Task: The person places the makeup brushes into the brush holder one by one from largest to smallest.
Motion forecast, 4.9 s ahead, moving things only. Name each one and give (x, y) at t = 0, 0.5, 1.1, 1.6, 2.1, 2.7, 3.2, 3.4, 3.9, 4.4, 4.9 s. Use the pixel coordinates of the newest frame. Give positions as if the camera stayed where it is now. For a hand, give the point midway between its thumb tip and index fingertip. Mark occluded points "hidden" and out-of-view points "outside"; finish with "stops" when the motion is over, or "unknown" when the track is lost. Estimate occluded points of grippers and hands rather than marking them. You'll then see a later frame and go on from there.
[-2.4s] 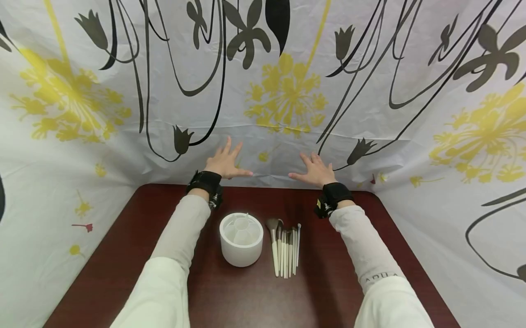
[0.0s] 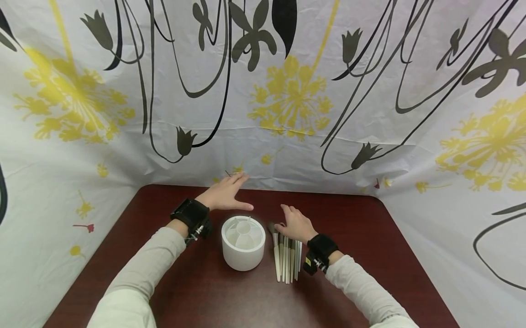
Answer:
left hand: (253, 192) (253, 199) (252, 209) (252, 218) (252, 224) (252, 230) (251, 232) stops
right hand: (281, 216) (278, 222) (278, 228) (277, 234) (276, 240) (275, 244) (274, 245) (273, 245) (273, 246) (274, 245) (277, 239)

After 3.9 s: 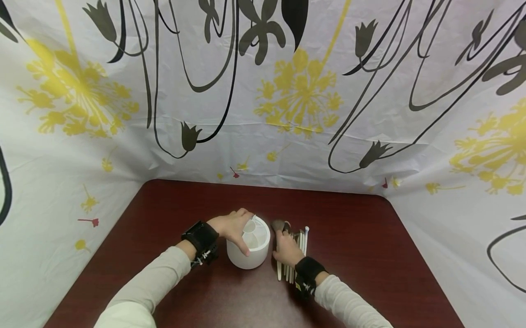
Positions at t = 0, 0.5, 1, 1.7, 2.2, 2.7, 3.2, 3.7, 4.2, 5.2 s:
large fluffy dark-bristled makeup brush: (279, 248) (280, 247) (281, 244) (284, 225) (286, 219) (287, 213) (286, 206) (285, 204) (281, 202) (273, 205)
right hand: (278, 246) (279, 245) (282, 238) (288, 223) (291, 218) (292, 213) (291, 207) (290, 207) (285, 206) (276, 209)

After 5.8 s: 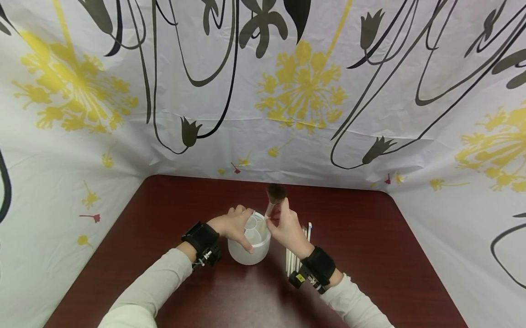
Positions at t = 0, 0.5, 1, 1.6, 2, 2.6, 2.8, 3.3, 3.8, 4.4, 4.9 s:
large fluffy dark-bristled makeup brush: (270, 210) (266, 216) (262, 223) (258, 226) (259, 228) (257, 216) stops
right hand: (273, 213) (270, 217) (269, 223) (268, 227) (268, 229) (272, 228) (282, 222) (294, 228) (292, 234) stops

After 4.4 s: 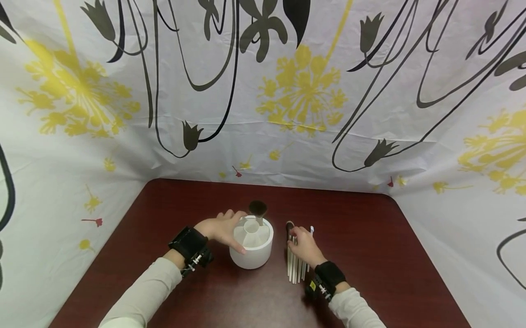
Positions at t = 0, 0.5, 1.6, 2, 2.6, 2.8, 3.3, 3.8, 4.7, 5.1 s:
tan-bristled makeup brush with black ferrule: (289, 248) (289, 248) (291, 246) (290, 245) (294, 235) (293, 234) (295, 231) (295, 230) (296, 222) (297, 220)
left hand: (248, 233) (257, 232) stops
right hand: (292, 239) (290, 238) (291, 238) (293, 238) (297, 234) (297, 234) (297, 228) (297, 226) (300, 218) (301, 215)

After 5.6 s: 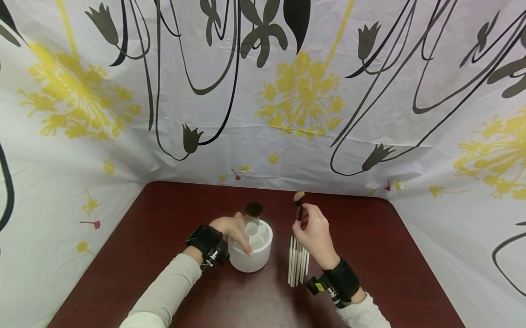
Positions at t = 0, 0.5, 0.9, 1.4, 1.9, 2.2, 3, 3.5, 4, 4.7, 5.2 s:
tan-bristled makeup brush with black ferrule: (298, 220) (296, 218) (291, 215) (286, 213) (278, 211) (273, 214) (268, 218) (267, 220) (267, 222) (265, 227) (264, 229)
right hand: (302, 215) (300, 213) (296, 210) (292, 209) (284, 211) (281, 213) (275, 216) (275, 218) (274, 220) (273, 224) (271, 228)

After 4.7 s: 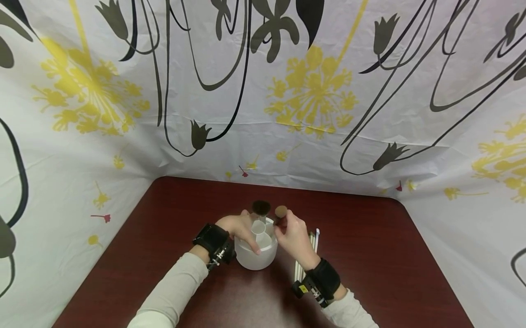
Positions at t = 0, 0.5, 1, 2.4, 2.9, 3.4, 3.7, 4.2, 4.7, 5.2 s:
thin white-handled makeup brush: (298, 258) (298, 258) (298, 258) (298, 258) (298, 258) (298, 258) (298, 258) (298, 258) (289, 256) (282, 255)
right hand: (280, 224) (279, 227) (278, 230) (315, 227) (313, 237) (311, 244) (311, 245) (310, 244) stops

